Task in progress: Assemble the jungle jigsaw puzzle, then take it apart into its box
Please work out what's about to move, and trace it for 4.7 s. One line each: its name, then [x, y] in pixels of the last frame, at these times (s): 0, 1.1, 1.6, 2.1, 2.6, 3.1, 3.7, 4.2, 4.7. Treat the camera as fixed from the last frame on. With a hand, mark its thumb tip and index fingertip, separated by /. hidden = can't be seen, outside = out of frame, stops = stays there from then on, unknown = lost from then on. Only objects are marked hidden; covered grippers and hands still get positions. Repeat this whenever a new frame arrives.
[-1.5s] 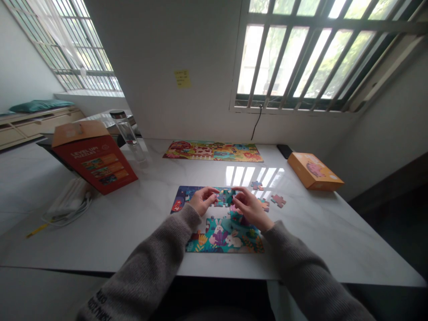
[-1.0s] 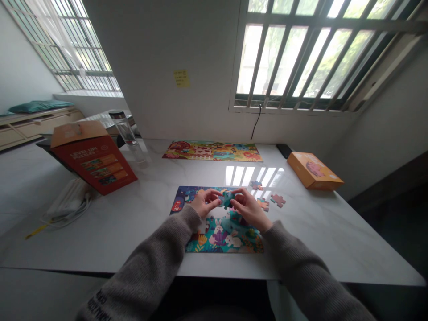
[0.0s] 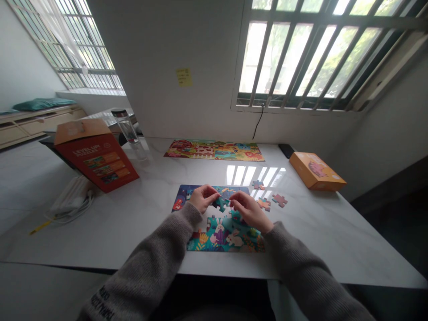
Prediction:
teal jigsaw piece: [220, 203] [214, 212] [213, 212] [214, 212] [214, 213] [214, 214] hidden hidden hidden
left hand: [221, 194]/[216, 195] [217, 204]/[220, 200] [215, 203]/[219, 200] [210, 212]/[210, 208] [208, 216]/[209, 214] [208, 213]/[209, 213] [211, 214]/[213, 210] [177, 186]/[179, 181] [179, 195]/[180, 187]
right hand: [232, 200]/[230, 201] [237, 199]/[233, 199] [236, 200]/[232, 200] [228, 218]/[219, 219] [226, 221]/[217, 223] [225, 214]/[219, 216] [223, 220]/[213, 219] [232, 205]/[226, 206] [232, 205]/[226, 207]

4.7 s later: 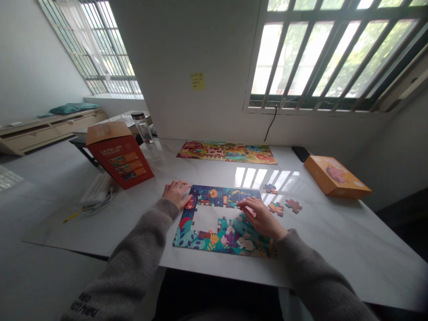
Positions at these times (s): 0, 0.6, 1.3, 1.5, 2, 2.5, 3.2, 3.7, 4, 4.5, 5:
blue and orange jigsaw piece: [270, 188] [270, 188] [270, 188] [270, 188] [269, 187] [228, 204] [213, 210] [212, 209] [211, 210] [206, 222] [208, 212]
dark navy jigsaw piece: hidden [195, 198] [200, 190] [198, 192] [199, 191] hidden hidden hidden hidden hidden hidden
left hand: [191, 195]/[191, 187] [198, 202]/[201, 195] [195, 191]/[195, 187] [198, 192]/[196, 188] [195, 190]/[196, 188] [192, 189]/[195, 189] [201, 200]/[205, 200] [198, 199]/[202, 200] [198, 198]/[201, 199] [201, 202]/[203, 202] [205, 208]/[207, 203]
right hand: [243, 208]/[237, 209] [244, 207]/[238, 208] [243, 208]/[236, 209] [257, 199]/[251, 196] [272, 191]/[275, 188] [233, 200]/[236, 202] [220, 206]/[219, 204] [218, 213]/[223, 207] [218, 212]/[220, 208] [215, 218]/[215, 217] [214, 211]/[217, 211]

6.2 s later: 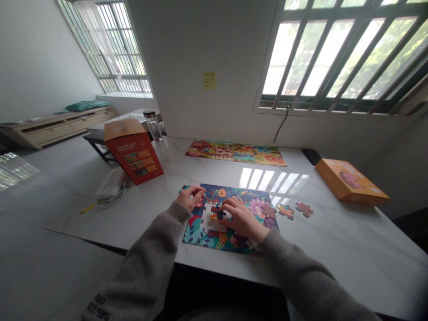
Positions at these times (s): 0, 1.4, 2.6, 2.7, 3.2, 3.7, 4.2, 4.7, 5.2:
left hand: [203, 192]/[205, 193] [198, 210]/[203, 212] [208, 213]/[213, 209] [214, 215]/[219, 209] [220, 216]/[223, 210] [207, 199]/[209, 200] [208, 201]/[211, 203] stops
right hand: [219, 221]/[220, 214] [227, 215]/[226, 208] [226, 216]/[224, 211] [230, 211]/[227, 208] [234, 213]/[229, 211] [275, 198]/[271, 197] [281, 210]/[280, 205] [269, 210]/[267, 203] [271, 214]/[270, 202]

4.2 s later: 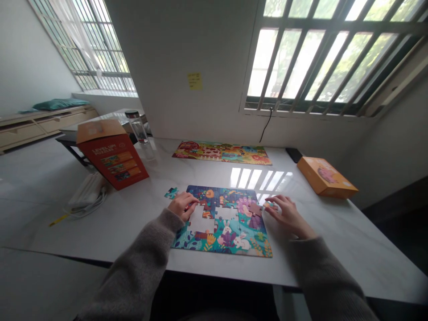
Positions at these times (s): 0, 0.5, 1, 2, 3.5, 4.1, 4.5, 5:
reddish-brown jigsaw piece: [254, 209] [254, 209] [256, 207] [221, 210] [205, 216] [199, 210] [201, 210] [204, 208]
left hand: [195, 203]/[198, 204] [195, 204]/[198, 205] [195, 204]/[198, 205] [217, 209]/[214, 212] [184, 205]/[188, 205] [197, 217]/[197, 202] [187, 209]/[192, 200] [182, 207]/[188, 204]
right hand: [266, 207]/[265, 203] [255, 208]/[253, 201] [256, 211]/[256, 200] [226, 203]/[228, 210] [212, 225]/[212, 217] [207, 219]/[205, 210] [207, 219]/[205, 213] [211, 217]/[208, 211]

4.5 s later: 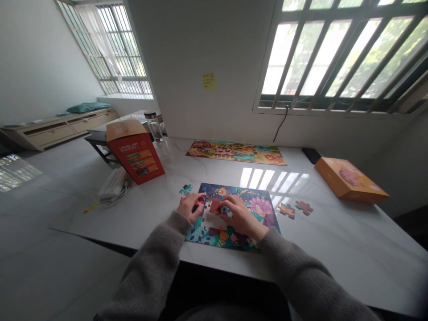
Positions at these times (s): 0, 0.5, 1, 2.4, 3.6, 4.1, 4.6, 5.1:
reddish-brown jigsaw piece: [215, 206] [218, 205] [219, 208] [208, 205] [208, 207] [209, 209] [207, 208] [205, 213]
left hand: [202, 205]/[206, 197] [197, 203]/[202, 201] [200, 204]/[203, 206] [197, 207]/[203, 206] [201, 204]/[204, 202] [204, 205]/[204, 204] [204, 203]/[206, 197] [206, 205]/[202, 202]
right hand: [221, 215]/[219, 210] [225, 214]/[222, 208] [230, 211]/[223, 209] [216, 213]/[207, 205] [217, 211]/[212, 207] [214, 214]/[211, 211] [216, 214]/[214, 210] [216, 220]/[212, 218]

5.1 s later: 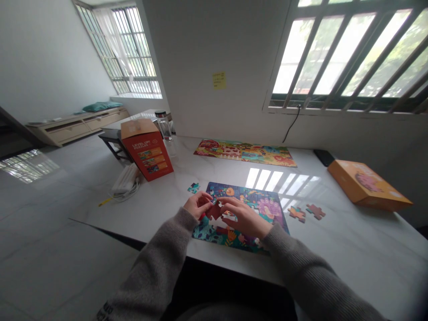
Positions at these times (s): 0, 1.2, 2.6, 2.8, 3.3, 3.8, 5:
teal jigsaw piece: [194, 187] [194, 187] [194, 187] [194, 187] [194, 187] [194, 187] [227, 196]
left hand: [215, 204]/[211, 200] [215, 203]/[208, 202] [207, 232]/[215, 222] [208, 233]/[216, 223] [210, 235]/[217, 227] [194, 194]/[190, 184] [222, 198]/[222, 192]
right hand: [225, 219]/[222, 217] [224, 210]/[222, 198] [219, 220]/[220, 215] [219, 222]/[220, 219] [220, 224]/[216, 218] [242, 208]/[236, 201] [253, 196]/[247, 192]

